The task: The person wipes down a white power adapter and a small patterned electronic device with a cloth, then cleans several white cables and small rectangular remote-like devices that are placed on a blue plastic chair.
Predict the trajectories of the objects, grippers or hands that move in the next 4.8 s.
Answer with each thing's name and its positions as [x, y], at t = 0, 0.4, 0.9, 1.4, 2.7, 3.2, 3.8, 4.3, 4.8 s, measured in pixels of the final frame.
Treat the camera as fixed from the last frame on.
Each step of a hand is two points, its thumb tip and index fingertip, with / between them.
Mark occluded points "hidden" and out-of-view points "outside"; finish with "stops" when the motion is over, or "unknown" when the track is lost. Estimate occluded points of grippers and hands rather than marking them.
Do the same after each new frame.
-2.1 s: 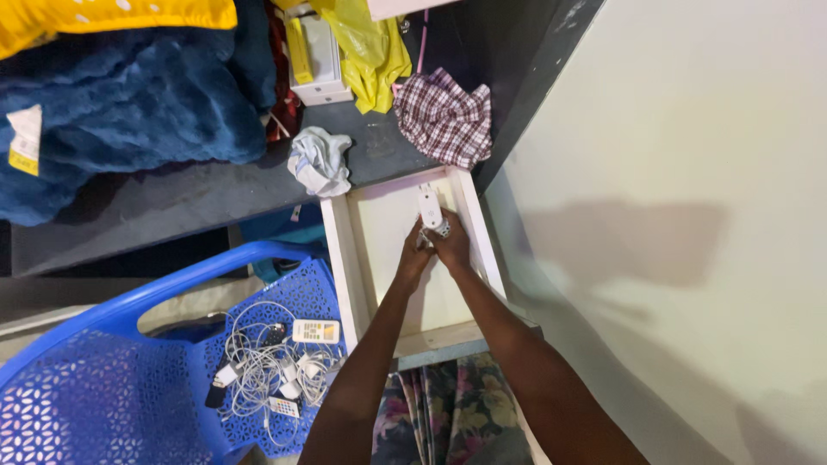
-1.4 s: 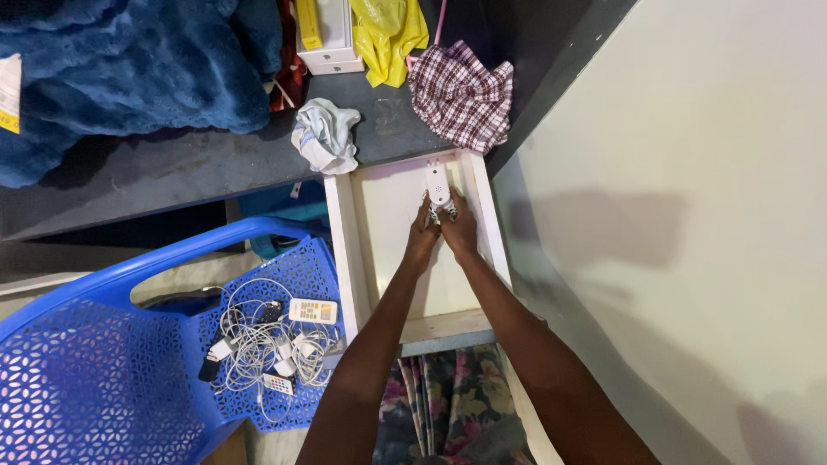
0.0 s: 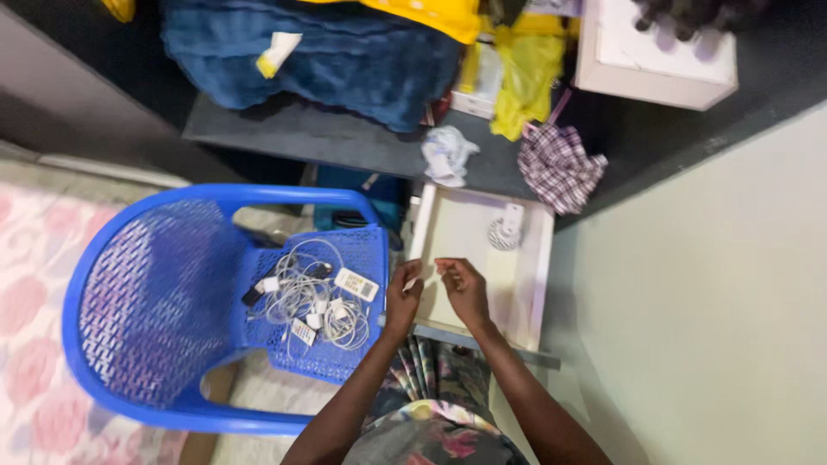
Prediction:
white power adapter: [339, 310] [339, 310] [339, 310] [339, 310] [339, 310] [332, 292] [320, 284] [322, 291] [317, 310]
left hand: [421, 279]/[418, 259] [344, 282]/[344, 273] [315, 307]/[315, 298] [328, 310]/[326, 303] [325, 322]/[325, 318] [312, 325]/[318, 313] [310, 288]/[295, 279] [308, 299]/[302, 297] [283, 327]/[288, 316]
right hand: [445, 269]/[441, 259] [369, 299]/[365, 290] [353, 300]/[349, 292] [344, 277]/[340, 272] [343, 316]/[334, 314] [328, 301]/[321, 301] [297, 286]/[287, 274] [305, 290]/[299, 281] [300, 315]/[296, 301]

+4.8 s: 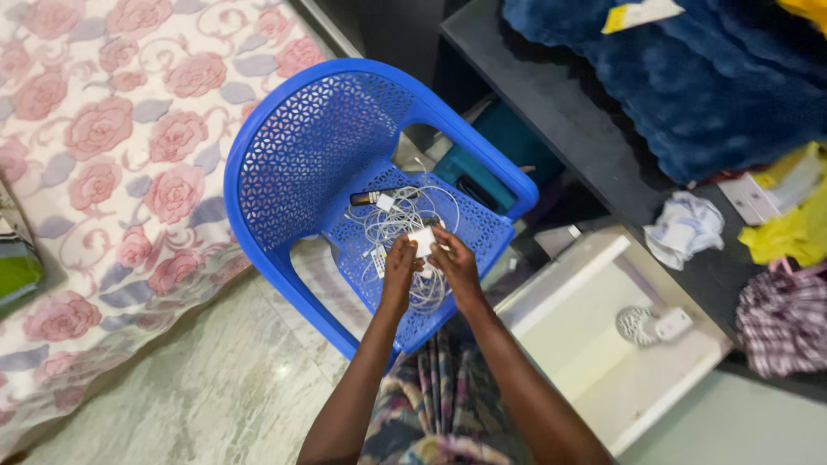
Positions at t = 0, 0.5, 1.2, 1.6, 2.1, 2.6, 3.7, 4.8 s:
white power adapter: [421, 242] [444, 292] [518, 314] [561, 287] [541, 286] [527, 287] [509, 296] [498, 273]
white and pale blue cloth: [684, 229] [684, 229] [696, 260] [697, 363] [684, 450] [637, 449] [616, 417] [592, 400]
left hand: [413, 244]/[417, 236] [425, 280]/[436, 267] [494, 297]/[510, 276] [534, 265]/[558, 257] [522, 270]/[547, 266] [503, 270]/[525, 264] [492, 280]/[510, 271] [475, 262]/[494, 253]
right hand: [434, 243]/[432, 229] [482, 275]/[476, 262] [655, 262]/[659, 248] [647, 308]/[650, 276] [566, 346]/[577, 320] [550, 334]/[551, 320] [533, 324]/[535, 311] [529, 315]/[522, 304]

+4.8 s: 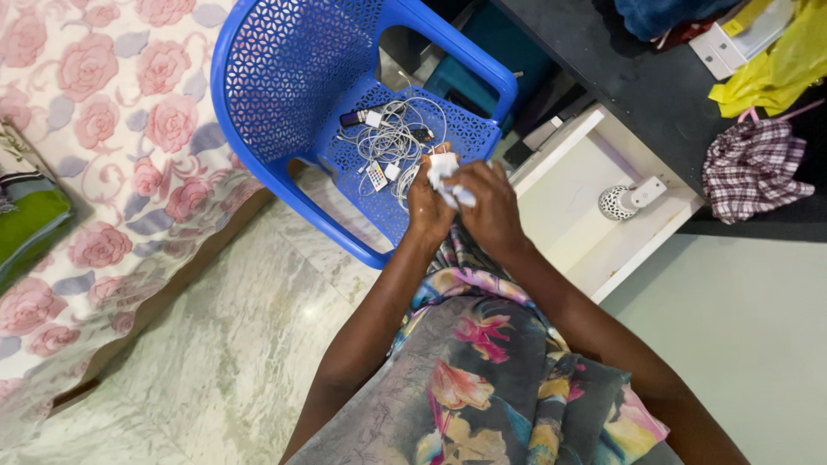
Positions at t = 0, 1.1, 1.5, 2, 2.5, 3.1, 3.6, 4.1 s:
white and pale blue cloth: [452, 187] [458, 139] [463, 150] [471, 155] [464, 153] [452, 167] stops
left hand: [425, 160]/[444, 151] [427, 152]/[443, 141] [423, 148]/[442, 140] [419, 141]/[442, 135] [422, 145]/[441, 138] [423, 142]/[450, 143] [422, 146]/[445, 135] [427, 148]/[445, 134]
right hand: [462, 188]/[452, 176] [460, 154]/[455, 141] [463, 161]/[459, 147] [463, 153]/[467, 138] [457, 158]/[453, 141] [454, 169]/[454, 154] [462, 177]/[449, 159] [467, 181]/[450, 161]

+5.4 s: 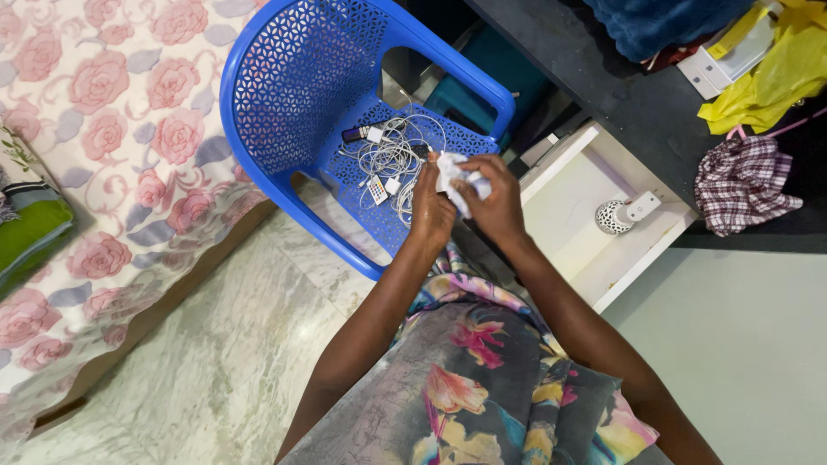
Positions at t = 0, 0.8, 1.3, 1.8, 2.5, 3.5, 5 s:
white and pale blue cloth: [463, 181] [471, 171] [471, 164] [468, 162] [456, 197] [457, 187] [473, 181]
left hand: [430, 158]/[443, 156] [426, 158]/[454, 156] [428, 159]/[454, 159] [426, 159]/[453, 156] [424, 161]/[445, 165] [418, 171]/[440, 169] [434, 159]/[455, 157]
right hand: [452, 184]/[462, 169] [459, 174]/[466, 162] [465, 171]/[468, 158] [464, 174]/[462, 158] [463, 205]/[453, 187] [456, 197]/[447, 180] [465, 186]/[468, 173]

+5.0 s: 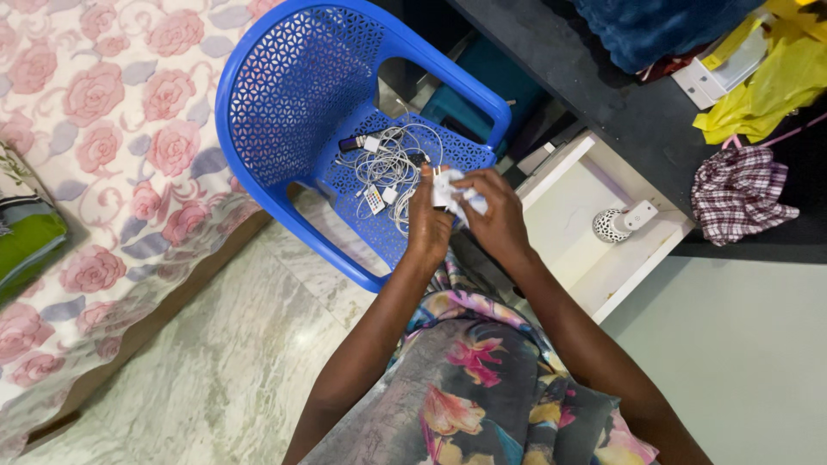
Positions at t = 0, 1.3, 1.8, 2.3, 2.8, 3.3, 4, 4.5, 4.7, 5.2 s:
white and pale blue cloth: [463, 194] [461, 177] [457, 200] [447, 207] [449, 206] [460, 199] [460, 186] [469, 178] [458, 198] [463, 199]
right hand: [455, 199]/[457, 186] [464, 190]/[455, 168] [465, 212]/[444, 189] [462, 216]/[440, 193] [464, 216]/[445, 194] [454, 195]/[456, 180] [457, 188]/[458, 172] [460, 185]/[465, 170] [458, 199]/[455, 184] [466, 203]/[460, 187]

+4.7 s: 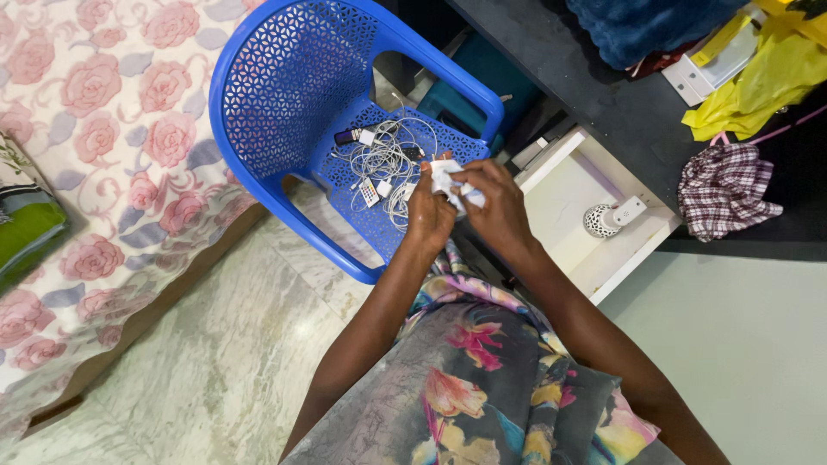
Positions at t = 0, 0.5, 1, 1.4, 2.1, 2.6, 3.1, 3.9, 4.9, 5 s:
white and pale blue cloth: [459, 190] [463, 191] [467, 193] [469, 187] [468, 192] [461, 196] [464, 193] [477, 171] [470, 170] [471, 158]
right hand: [458, 191]/[455, 176] [466, 195]/[460, 179] [477, 201]/[463, 181] [473, 197]/[458, 176] [475, 200]/[462, 180] [465, 201]/[453, 184] [467, 200]/[459, 182] [480, 181]/[473, 162] [464, 179]/[463, 164] [466, 166]/[467, 151]

